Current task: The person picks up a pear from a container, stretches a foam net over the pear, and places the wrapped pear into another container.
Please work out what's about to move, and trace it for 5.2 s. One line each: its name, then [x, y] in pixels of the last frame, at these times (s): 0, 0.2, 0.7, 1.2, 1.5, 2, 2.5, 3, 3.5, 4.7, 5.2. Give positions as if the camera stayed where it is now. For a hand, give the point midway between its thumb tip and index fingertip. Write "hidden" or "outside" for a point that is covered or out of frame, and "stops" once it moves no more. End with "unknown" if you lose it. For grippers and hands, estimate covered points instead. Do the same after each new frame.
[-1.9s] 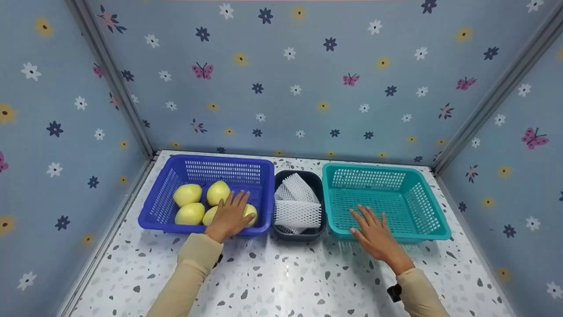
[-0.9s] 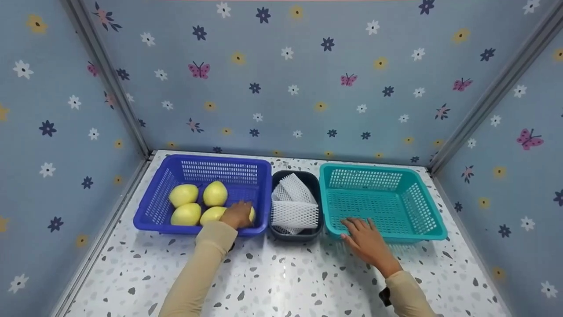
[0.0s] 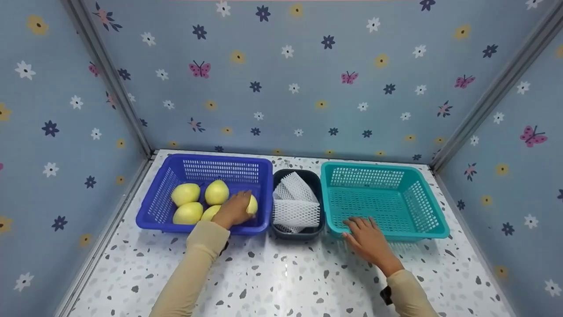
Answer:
yellow pear: [250, 205] [248, 202] [250, 197] [261, 202] [271, 208] [290, 216] [292, 218] [294, 224] [295, 234] [294, 252] [294, 255]
left hand: [247, 198] [244, 195] [247, 191] [257, 199] [267, 204] [286, 212] [287, 211] [285, 214] [286, 224] [285, 245] [286, 247]
right hand: [336, 223] [336, 223] [336, 224] [333, 219] [318, 210] [293, 201] [292, 204] [294, 213] [293, 223] [291, 245] [291, 247]

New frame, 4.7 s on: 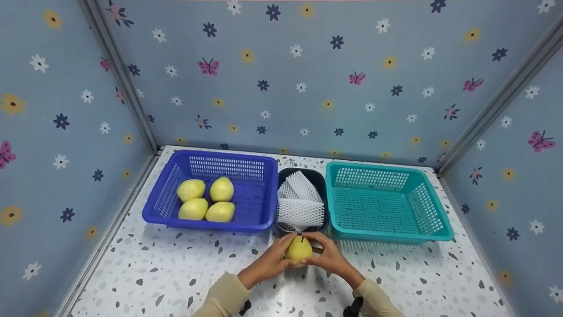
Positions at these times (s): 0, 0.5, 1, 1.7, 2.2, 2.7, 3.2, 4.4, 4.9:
right hand: [295, 243] [295, 245] [294, 248] [295, 247] [295, 227] [289, 199] [287, 199] [291, 196] [300, 187]

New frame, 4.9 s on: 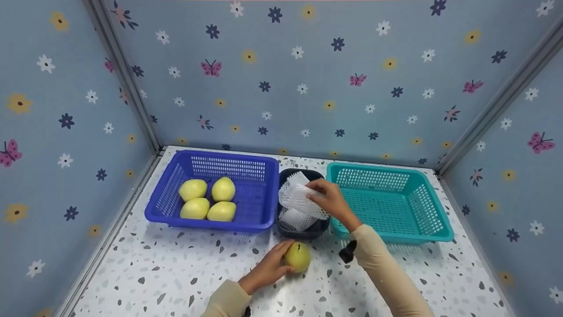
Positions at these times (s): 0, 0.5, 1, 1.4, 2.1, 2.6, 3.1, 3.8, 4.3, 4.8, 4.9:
white foam net sleeve: [302, 201] [303, 204] [302, 210] [303, 216] [306, 218] [301, 219] [295, 227] [295, 229] [295, 221] [296, 226] [296, 226]
left hand: [288, 249] [288, 250] [288, 250] [288, 250] [285, 239] [281, 223] [294, 217] stops
right hand: [300, 187] [303, 189] [305, 194] [308, 200] [311, 203] [306, 205] [299, 213] [305, 213] [302, 222] [301, 218] [301, 216]

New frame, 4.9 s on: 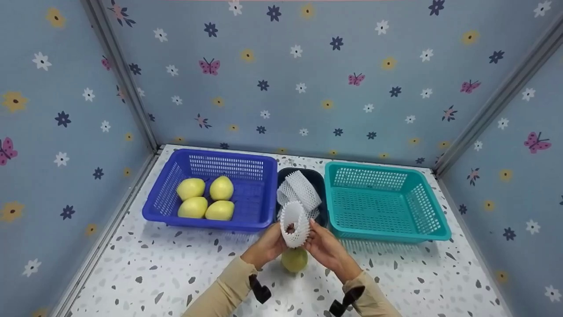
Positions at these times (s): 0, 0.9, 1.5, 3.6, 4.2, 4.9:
white foam net sleeve: [295, 225] [299, 241] [298, 249] [296, 256] [295, 252] [298, 246]
left hand: [290, 214] [283, 221] [278, 230] unknown
right hand: [300, 215] [303, 226] [302, 233] [301, 243] [302, 241] [307, 235]

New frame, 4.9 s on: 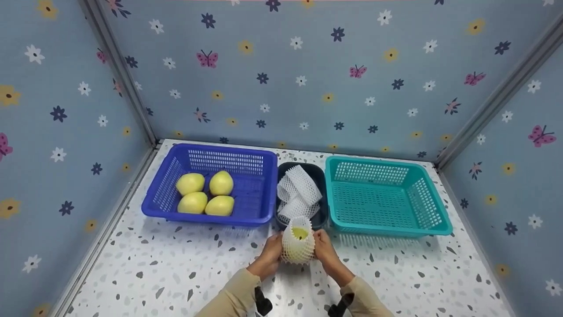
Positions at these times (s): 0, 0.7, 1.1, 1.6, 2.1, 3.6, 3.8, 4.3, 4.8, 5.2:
yellow pear: [298, 245] [300, 240] [299, 239] [298, 238] [298, 235] [350, 184] [354, 178] [352, 178] [348, 182] [347, 186]
white foam net sleeve: [298, 241] [300, 237] [299, 236] [298, 236] [298, 233] [348, 180] [352, 175] [349, 176] [344, 181] [343, 185]
left hand: [284, 228] [285, 223] [286, 221] [285, 220] [284, 221] [258, 206] stops
right hand: [307, 230] [304, 226] [304, 225] [305, 220] [291, 230] [342, 182] [346, 176] [348, 175] [344, 179] [343, 182]

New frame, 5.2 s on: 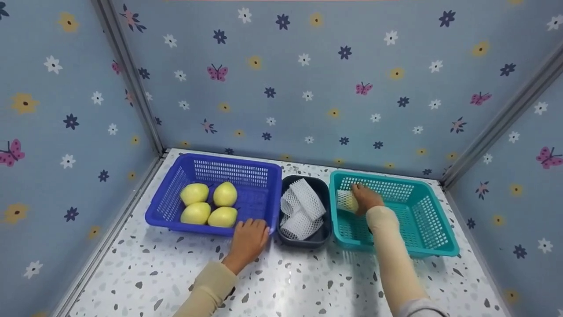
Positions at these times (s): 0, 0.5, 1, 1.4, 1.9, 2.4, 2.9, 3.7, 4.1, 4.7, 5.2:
yellow pear: [351, 202] [349, 206] [353, 206] [356, 207] [362, 207] stops
white foam net sleeve: [347, 201] [346, 205] [349, 205] [351, 206] [358, 206] stops
left hand: [260, 223] [260, 223] [260, 223] [260, 223] [260, 223] [260, 223] [260, 224] [230, 206] [226, 212] [224, 214] [228, 209]
right hand: [347, 197] [348, 200] [349, 198] [350, 200] [339, 222] [332, 234] stops

